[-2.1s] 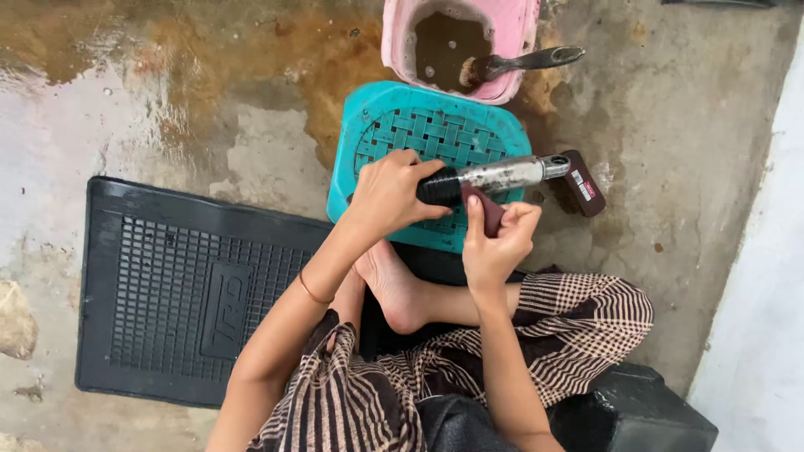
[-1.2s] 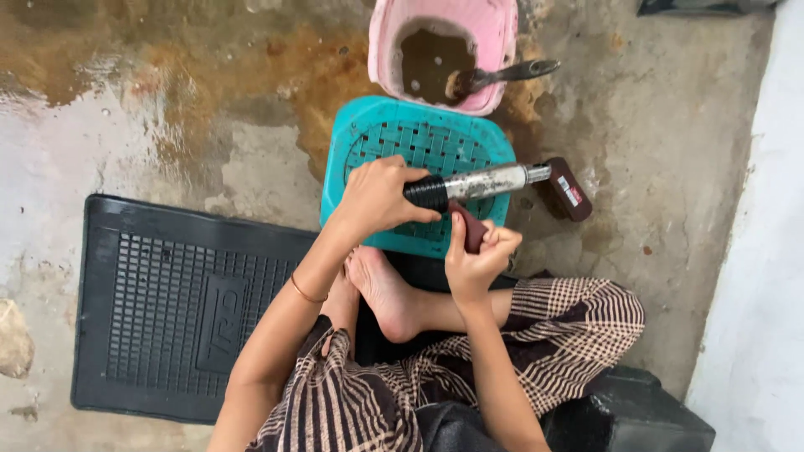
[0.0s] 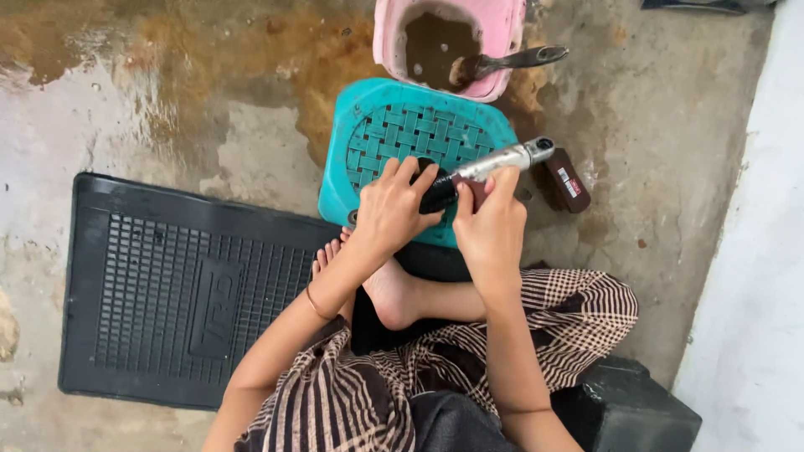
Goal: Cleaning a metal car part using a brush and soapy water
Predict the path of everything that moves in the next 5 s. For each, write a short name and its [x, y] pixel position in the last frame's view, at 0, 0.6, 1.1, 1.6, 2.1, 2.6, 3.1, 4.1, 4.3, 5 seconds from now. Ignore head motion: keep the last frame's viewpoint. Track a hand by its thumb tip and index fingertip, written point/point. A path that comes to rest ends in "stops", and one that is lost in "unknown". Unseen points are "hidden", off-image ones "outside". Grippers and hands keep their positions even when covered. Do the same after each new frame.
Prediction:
folded maroon sandpaper: [476, 192] [474, 191] [463, 166] [470, 208] [470, 208] [470, 207] [470, 215] [473, 184] [478, 203] [473, 190]
left hand: [438, 215]/[434, 169] [430, 201]/[438, 167] [434, 201]/[438, 171] [435, 207]/[430, 165] [435, 209]/[432, 173] [437, 207]/[426, 169] [438, 205]/[424, 166] [444, 206]/[419, 138] [432, 213]/[429, 162] [435, 208]/[440, 176]
right hand: [465, 185]/[487, 190] [465, 186]/[488, 183] [457, 166]/[473, 153] [460, 199]/[480, 226] [446, 168]/[456, 142] [459, 197]/[480, 221] [461, 211]/[477, 242] [459, 182]/[483, 186] [460, 197]/[484, 213] [463, 192]/[483, 190]

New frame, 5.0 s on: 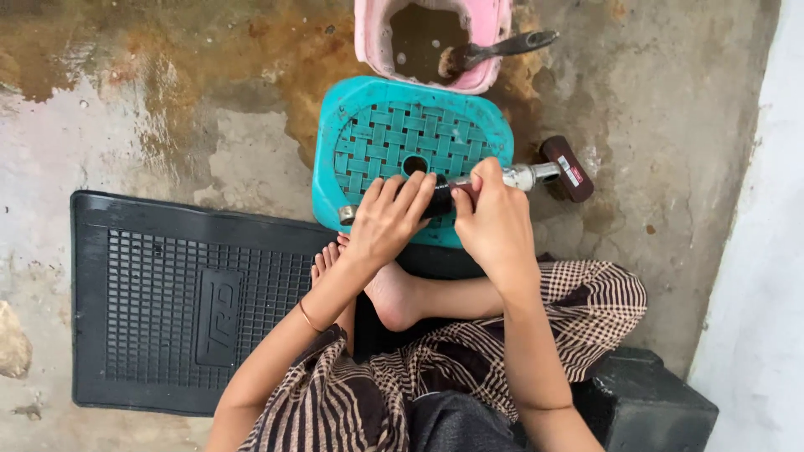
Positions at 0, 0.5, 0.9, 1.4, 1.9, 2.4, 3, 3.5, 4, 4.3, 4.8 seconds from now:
silver and black shock absorber: [450, 192] [451, 186] [450, 173] [452, 181] [448, 175] [452, 179] [452, 189] [449, 173] [445, 169] [445, 187] [444, 180]
folded maroon sandpaper: [466, 190] [468, 200] [466, 196] [463, 182] [466, 195] [464, 177] [464, 182] [465, 185] [504, 202] [484, 206] [468, 197]
left hand: [429, 208]/[432, 176] [439, 213]/[427, 169] [433, 204]/[424, 163] [432, 209]/[428, 165] [433, 206]/[425, 159] [433, 207]/[426, 161] [438, 203]/[429, 171] [436, 198]/[422, 156] [426, 199]/[425, 149] [430, 211]/[422, 157] [430, 205]/[421, 161]
right hand: [456, 191]/[476, 190] [462, 202]/[474, 228] [459, 189]/[471, 217] [457, 179]/[471, 202] [460, 188]/[477, 212] [461, 175]/[471, 182] [449, 154]/[457, 147] [460, 191]/[472, 206] [491, 191]/[511, 177] [466, 195]/[478, 192] [452, 178]/[460, 182]

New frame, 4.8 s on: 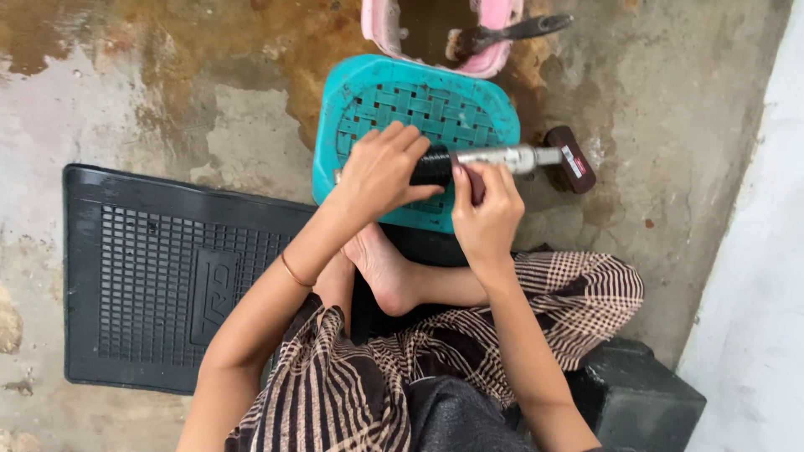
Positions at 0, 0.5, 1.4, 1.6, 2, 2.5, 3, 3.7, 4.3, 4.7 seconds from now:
silver and black shock absorber: [447, 166] [449, 153] [452, 159] [450, 164] [451, 165] [450, 165] [429, 160] [432, 174] stops
folded maroon sandpaper: [472, 182] [466, 175] [492, 181] [513, 165] [528, 153] [473, 188] [563, 148] [470, 189] [527, 151] [523, 156]
left hand: [433, 191]/[425, 145] [438, 183]/[419, 144] [446, 188]/[421, 144] [443, 192]/[422, 144] [449, 190]/[420, 147] [450, 191]/[421, 150] [427, 187]/[399, 143] [425, 209]/[398, 161] stops
right hand: [457, 162]/[464, 167] [453, 157]/[458, 158] [477, 158]/[479, 163] [503, 147]/[505, 148] [520, 137]/[523, 141] [460, 171]/[464, 173] [555, 136]/[561, 134] [453, 173]/[462, 176] [517, 138]/[524, 142] [505, 142]/[513, 146]

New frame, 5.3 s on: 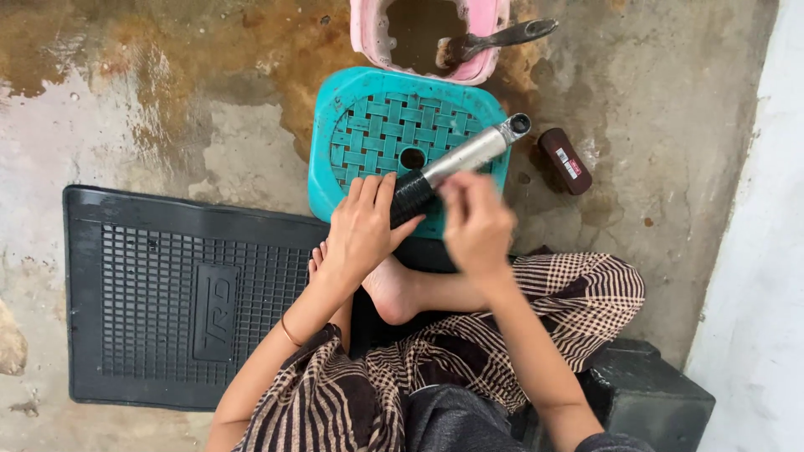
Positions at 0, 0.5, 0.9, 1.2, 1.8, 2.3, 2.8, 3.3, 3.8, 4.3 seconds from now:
folded maroon sandpaper: [457, 201] [485, 166] [493, 165] [525, 144] [460, 187] [499, 158] [520, 145] [479, 176] [491, 175] [526, 144]
left hand: [417, 219]/[391, 175] [419, 202]/[395, 166] [426, 200]/[400, 166] [427, 205]/[404, 168] [432, 205]/[405, 168] [427, 203]/[404, 176] [428, 201]/[405, 176] [428, 201]/[406, 175] [424, 208]/[400, 171] [423, 206]/[395, 169]
right hand: [445, 185]/[449, 184] [476, 152]/[481, 152] [482, 144]/[484, 151] [513, 130]/[519, 132] [445, 172]/[449, 175] [490, 139]/[490, 147] [498, 134]/[510, 133] [453, 167]/[466, 164] [472, 160]/[475, 167] [512, 128]/[517, 130]

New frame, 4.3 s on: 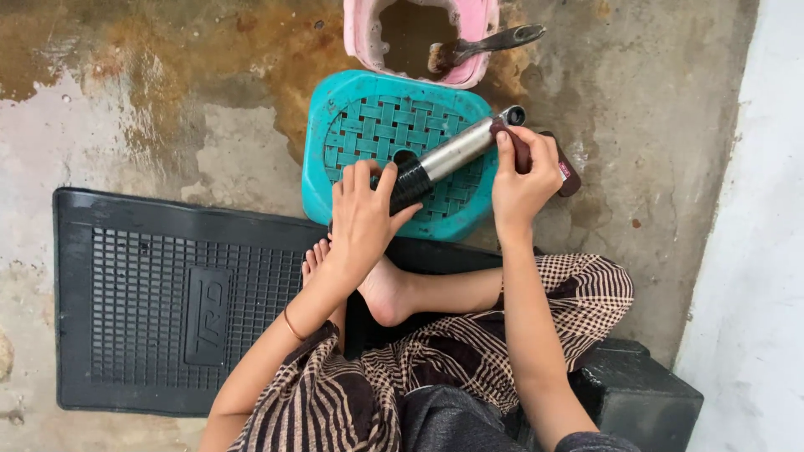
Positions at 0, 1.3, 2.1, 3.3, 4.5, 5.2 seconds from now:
folded maroon sandpaper: [516, 146] [518, 148] [460, 199] [458, 205] [519, 151] [516, 147]
left hand: [417, 207]/[389, 171] [409, 195]/[389, 155] [419, 219]/[402, 177] [425, 217]/[406, 184] stops
right hand: [502, 131]/[508, 133] [501, 131]/[510, 128] [447, 190]/[448, 183] [445, 196]/[446, 193] [512, 140]/[514, 135] [506, 135]/[509, 133]

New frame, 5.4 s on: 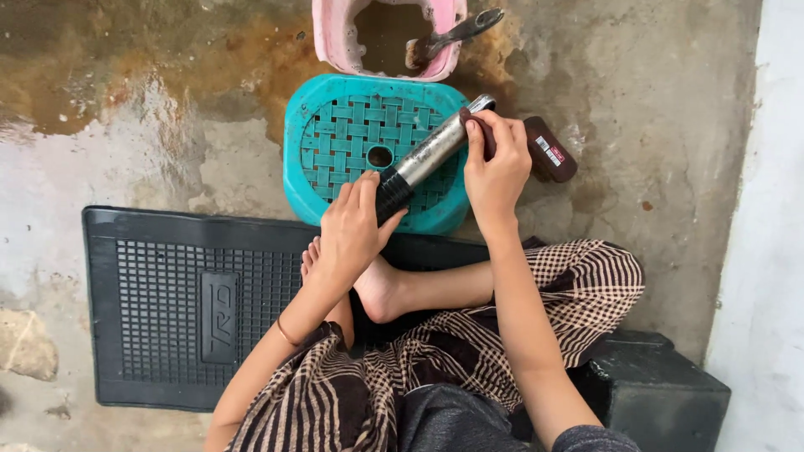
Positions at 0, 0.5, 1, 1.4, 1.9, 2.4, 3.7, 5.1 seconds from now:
folded maroon sandpaper: [482, 134] [489, 143] [483, 143] [479, 158] [436, 204] [447, 209] [442, 178] [507, 120]
right hand: [470, 120]/[473, 117] [477, 130]/[480, 126] [473, 129]/[476, 126] [471, 144]/[472, 140] [421, 191]/[421, 186] [433, 196]/[435, 190] [426, 162]/[427, 158] [511, 103]/[494, 102]

